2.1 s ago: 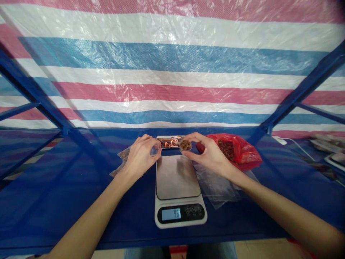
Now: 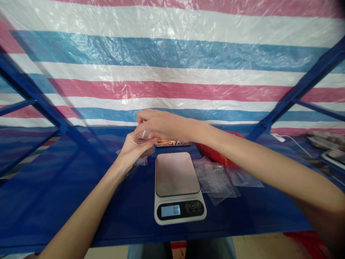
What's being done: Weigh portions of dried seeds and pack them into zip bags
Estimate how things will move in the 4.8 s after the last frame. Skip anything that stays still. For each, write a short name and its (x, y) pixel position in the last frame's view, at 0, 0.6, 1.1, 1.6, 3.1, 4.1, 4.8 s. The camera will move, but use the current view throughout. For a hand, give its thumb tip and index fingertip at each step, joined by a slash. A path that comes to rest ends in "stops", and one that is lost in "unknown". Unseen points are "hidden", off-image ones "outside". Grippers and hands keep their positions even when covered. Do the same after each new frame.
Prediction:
small clear plastic cup: (144, 135) (199, 145) (196, 149) hidden (197, 149) stops
small clear zip bag: (144, 149) (150, 145) (153, 147) (181, 171) (185, 177) (181, 172) (175, 175)
left hand: (160, 139)/(153, 138) (160, 134)/(150, 133) (156, 130)/(154, 140) (183, 150)/(178, 161) (182, 158)/(182, 168) (181, 154)/(178, 162) (181, 160)/(175, 167)
right hand: (150, 132)/(140, 139) (195, 149)/(202, 151) (192, 144)/(190, 145) (188, 153)/(189, 163) (190, 158)/(192, 170) (187, 155)/(192, 166) (191, 166)/(191, 174)

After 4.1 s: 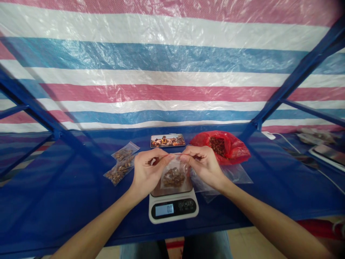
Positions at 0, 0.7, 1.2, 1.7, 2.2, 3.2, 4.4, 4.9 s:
small clear zip bag: (174, 172) (168, 176) (123, 147) (133, 155) stops
left hand: (173, 155)/(170, 163) (172, 161)/(167, 168) (130, 135)/(126, 137) (116, 140)/(107, 144) (114, 141)/(97, 147) (96, 140)/(98, 143) (100, 138)/(95, 131) (94, 142)/(94, 135)
right hand: (178, 156)/(183, 166) (182, 167)/(182, 174) (218, 135)/(232, 141) (230, 131)/(245, 133) (231, 126)/(240, 142) (223, 131)/(217, 125) (234, 133)/(233, 135) (223, 133)/(223, 126)

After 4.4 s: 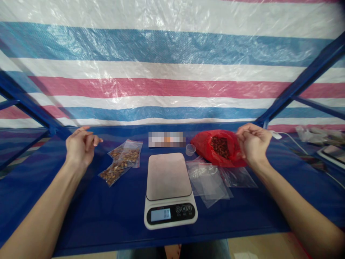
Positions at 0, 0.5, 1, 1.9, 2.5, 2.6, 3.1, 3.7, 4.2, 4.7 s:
left hand: (95, 135)/(90, 129) (88, 140)/(88, 132) (102, 134)/(87, 126) (95, 140)/(90, 137) (92, 139)/(87, 132) (97, 136)/(88, 131) (101, 140)/(90, 143) (94, 143)/(80, 145) (109, 137)/(97, 137) (98, 137)/(96, 129)
right hand: (239, 134)/(238, 135) (226, 133)/(227, 125) (233, 135)/(233, 119) (230, 141)/(225, 138) (232, 136)/(235, 137) (233, 136)/(236, 136) (224, 136)/(236, 141) (235, 140)/(248, 138) (227, 137)/(236, 134) (220, 136)/(227, 118)

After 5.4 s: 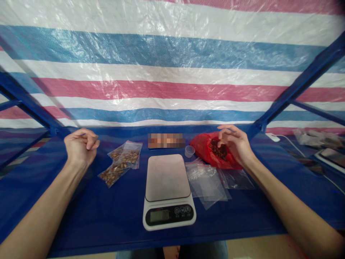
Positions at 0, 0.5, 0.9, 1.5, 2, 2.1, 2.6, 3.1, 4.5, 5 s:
left hand: (96, 135)/(95, 136) (97, 137)/(97, 135) (104, 129)/(101, 129) (105, 129)/(102, 129) (105, 128)/(104, 129) (106, 128)/(104, 131) (93, 127)/(105, 138) (93, 135)/(92, 148) (85, 122)/(99, 123) (96, 129)/(100, 123)
right hand: (222, 138)/(219, 130) (220, 132)/(221, 135) (217, 133)/(219, 135) (218, 133)/(220, 137) (216, 136)/(216, 140) (215, 140)/(214, 143) (213, 149)/(205, 147) stops

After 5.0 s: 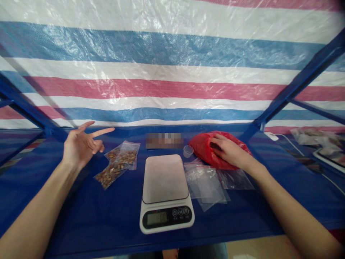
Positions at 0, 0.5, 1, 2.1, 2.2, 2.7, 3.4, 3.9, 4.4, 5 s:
left hand: (91, 129)/(95, 123) (100, 139)/(92, 141) (101, 143)/(89, 144) (116, 146)/(102, 149) (118, 148)/(105, 150) (130, 155)/(132, 158) (135, 157)/(138, 163) (141, 147)/(143, 154) (139, 152)/(141, 159) (140, 153)/(143, 160)
right hand: (211, 147)/(204, 145) (213, 144)/(208, 147) (219, 139)/(216, 139) (189, 149)/(184, 151) (189, 149)/(184, 152) (192, 147)/(183, 151) (188, 146)/(182, 149) (218, 154)/(209, 149) (220, 145)/(212, 148) (193, 145)/(191, 149)

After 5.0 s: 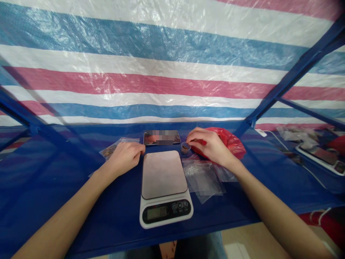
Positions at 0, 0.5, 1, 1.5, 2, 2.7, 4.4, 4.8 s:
right hand: (191, 140)/(189, 144) (184, 147)/(182, 150) (183, 148)/(182, 151) (194, 149)/(192, 152) (193, 151)/(189, 152) (187, 146)/(182, 147) (209, 145)/(206, 144) (209, 145)/(206, 146)

